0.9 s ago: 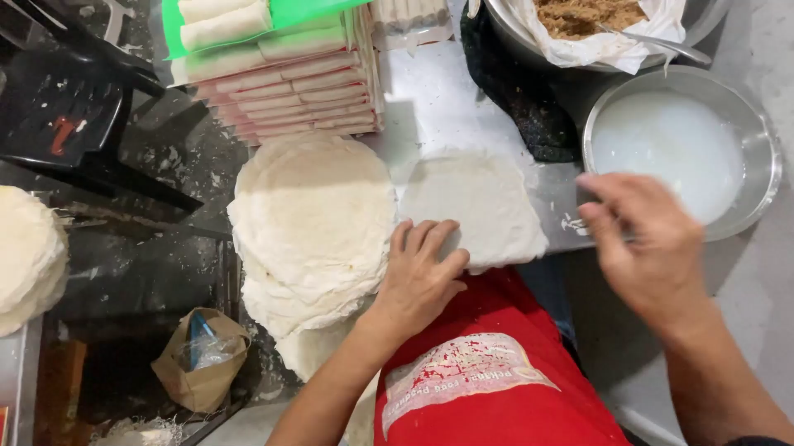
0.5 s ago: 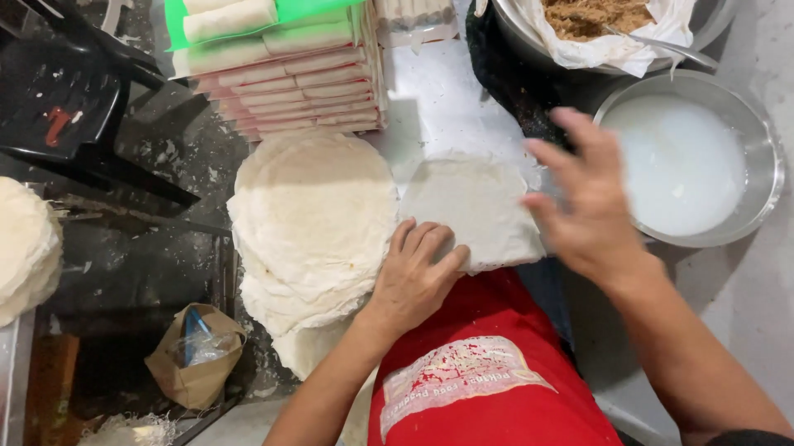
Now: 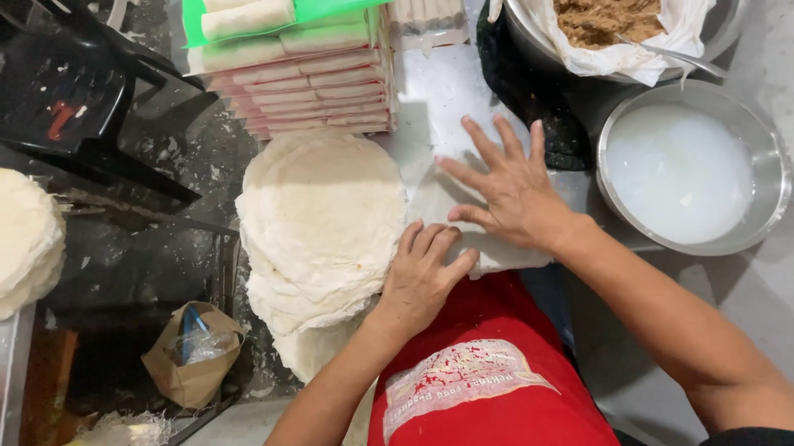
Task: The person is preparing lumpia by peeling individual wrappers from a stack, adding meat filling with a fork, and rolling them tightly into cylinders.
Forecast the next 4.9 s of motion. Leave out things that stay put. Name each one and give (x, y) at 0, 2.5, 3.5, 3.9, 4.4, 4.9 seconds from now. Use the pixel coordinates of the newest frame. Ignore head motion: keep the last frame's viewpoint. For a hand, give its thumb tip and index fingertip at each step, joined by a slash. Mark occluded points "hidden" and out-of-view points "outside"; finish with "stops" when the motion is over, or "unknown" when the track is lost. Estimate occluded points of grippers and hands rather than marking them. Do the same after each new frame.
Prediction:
thin white lumpia wrapper: (471, 216) (486, 214) (483, 207) (483, 208) (491, 189) (479, 186)
metal fork: (667, 52) hidden (508, 235) (513, 216) (646, 13) (695, 44)
left hand: (466, 260)/(471, 253) (467, 264)/(475, 262) (464, 257)/(470, 263) (464, 259)/(470, 263) (462, 189)/(464, 177) (476, 215)/(479, 199)

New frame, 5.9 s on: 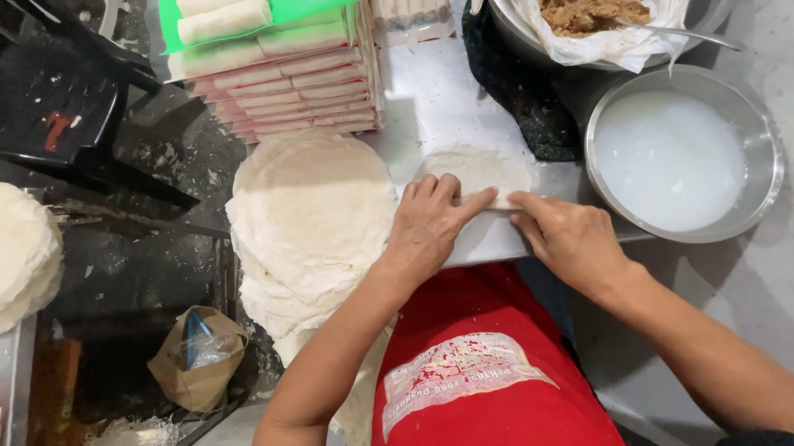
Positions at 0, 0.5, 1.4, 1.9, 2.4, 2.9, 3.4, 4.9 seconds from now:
thin white lumpia wrapper: (478, 183) (451, 185) (462, 177) (463, 173) (462, 167) (463, 153) (467, 141) hidden
left hand: (462, 203)/(490, 192) (407, 211)/(410, 215) (448, 196)/(443, 203) (446, 178)/(443, 181) (442, 172)/(439, 178) (444, 162)/(444, 160) (458, 131)/(455, 113) (172, 146)/(152, 131)
right hand: (517, 210)/(511, 200) (479, 203)/(454, 199) (467, 204)/(471, 198) (474, 185)/(474, 182) (482, 179)/(480, 174) (482, 158)/(479, 158) (471, 160)/(466, 124) (314, 144)/(295, 152)

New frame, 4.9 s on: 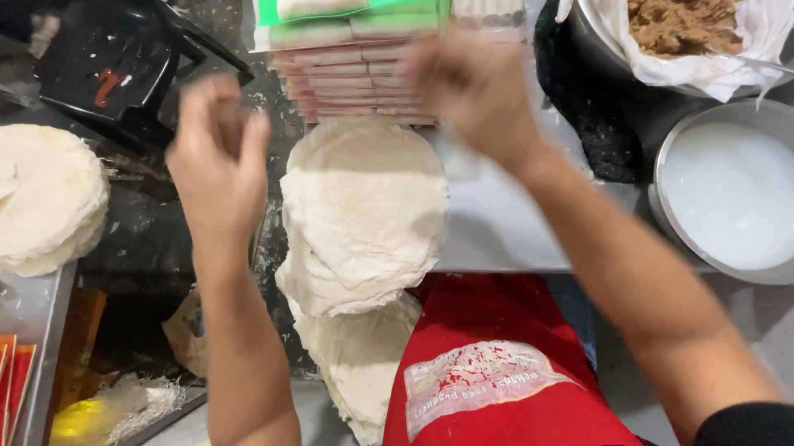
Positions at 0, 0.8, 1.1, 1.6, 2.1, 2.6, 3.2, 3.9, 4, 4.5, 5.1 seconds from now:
thin white lumpia wrapper: (366, 198) (366, 201) (402, 181) (453, 185) (453, 206) (447, 224) (513, 183) (455, 195) stops
thin white lumpia wrapper: hidden hidden hidden hidden hidden (428, 235) (387, 188) (361, 189) stops
left hand: (264, 122)/(249, 105) (317, 206)/(298, 198) (305, 207)/(296, 188) (366, 187)/(409, 162) (403, 234)/(392, 200) (398, 200)/(394, 180) (319, 163)/(321, 176) (398, 207)/(404, 191) (412, 230)/(397, 194) (419, 249)/(389, 181) (421, 242)/(396, 171)
right hand: (394, 137)/(379, 143) (363, 212)/(361, 204) (420, 179)/(414, 155) (442, 243)/(418, 237) (425, 231)/(423, 218) (464, 195)/(458, 186) (568, 130)/(549, 130) (475, 190)/(458, 185) (465, 210)/(454, 200) (439, 236)/(439, 236) (444, 227)/(438, 221)

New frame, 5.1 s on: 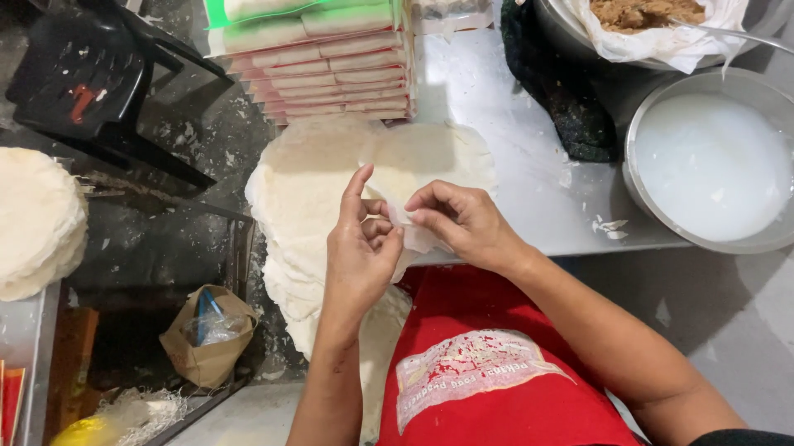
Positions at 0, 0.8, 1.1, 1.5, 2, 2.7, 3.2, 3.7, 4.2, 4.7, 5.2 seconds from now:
thin white lumpia wrapper: (427, 186) (429, 183) (430, 185) (431, 191) (433, 191) (444, 209) (442, 219) (443, 223) (450, 202) (470, 177) (517, 166)
thin white lumpia wrapper: hidden hidden hidden hidden hidden hidden hidden hidden (409, 220) (405, 210) (372, 202)
left hand: (395, 235)/(363, 166) (400, 206)/(357, 154) (413, 209)/(355, 152) (412, 214)/(381, 158) (428, 199)/(418, 185) (425, 205)/(416, 187) (411, 207)/(428, 194) (411, 188)/(418, 178) (401, 189)/(405, 177) (383, 188)/(388, 186) (321, 180)/(326, 184)
right hand: (416, 218)/(410, 213) (428, 198)/(424, 202) (421, 202)/(419, 206) (417, 204)/(418, 190) (424, 190)/(422, 193) (437, 178)/(438, 178) (434, 200)/(438, 172) (460, 187)/(458, 175) (454, 168)/(460, 176) (506, 138)/(504, 149) (560, 106)/(553, 120)

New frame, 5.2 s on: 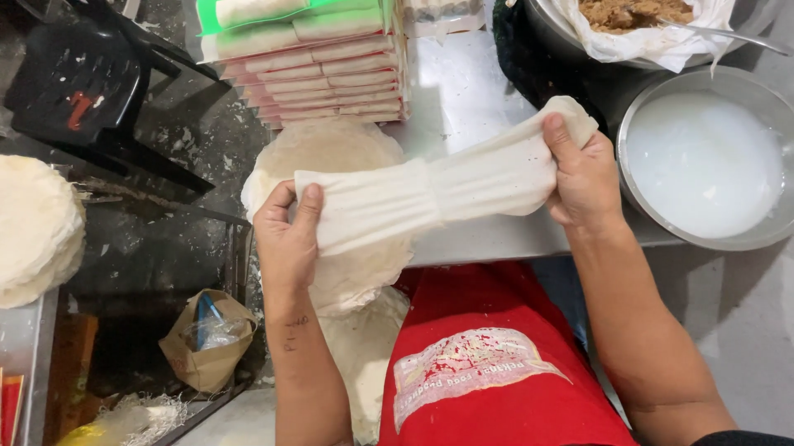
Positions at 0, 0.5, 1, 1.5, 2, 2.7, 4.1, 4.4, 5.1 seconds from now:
metal fork: (720, 32) (720, 32) (720, 32) (720, 32) (720, 32) (720, 32) hidden outside (537, 229)
thin white lumpia wrapper: (509, 167) (517, 141) (473, 174) (487, 202) (477, 204) (482, 206) (486, 202) (486, 204) (487, 189)
thin white lumpia wrapper: (366, 204) (286, 191) (329, 190) stops
left hand: (315, 183)/(320, 187) (274, 173)/(256, 142) (387, 207)/(373, 191) (469, 251)/(480, 263) (471, 253)/(476, 260) (474, 262)/(475, 262) (474, 261)/(477, 260) (472, 255)/(476, 259) (475, 233)/(469, 235)
right hand: (549, 107)/(544, 121) (529, 109)/(518, 113) (521, 201)/(545, 141) (605, 204)/(609, 176) (478, 205)/(487, 140) (467, 184)/(482, 140) unknown

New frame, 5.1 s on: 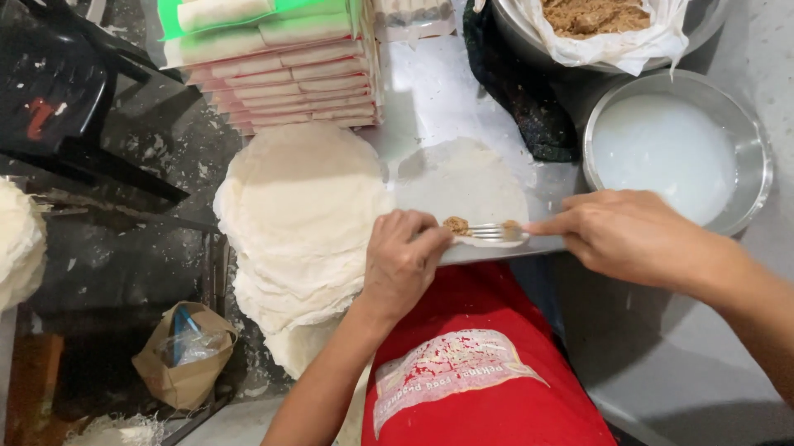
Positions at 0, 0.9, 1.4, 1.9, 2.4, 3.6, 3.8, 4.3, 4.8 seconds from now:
metal fork: (511, 230) (483, 233) (490, 210) (566, 127) (666, 16) stops
thin white lumpia wrapper: (462, 193) (459, 207) (461, 206) (464, 191) (451, 184) (449, 181) (435, 181) (444, 177) (445, 179)
left hand: (452, 236)/(446, 239) (446, 257)/(448, 262) (448, 258)/(447, 262) (451, 210)/(446, 211) (443, 205)/(451, 189) (440, 209)/(471, 202) (420, 222)/(428, 215) (431, 211)/(446, 204) (441, 212)/(441, 210)
right hand: (570, 233)/(524, 228) (543, 234)/(504, 228) (548, 220)/(510, 207) (729, 20)/(722, 18) (465, 202)/(462, 197) (495, 196)/(489, 195) (460, 201)/(442, 195) (459, 210)/(445, 210) (457, 214)/(456, 211)

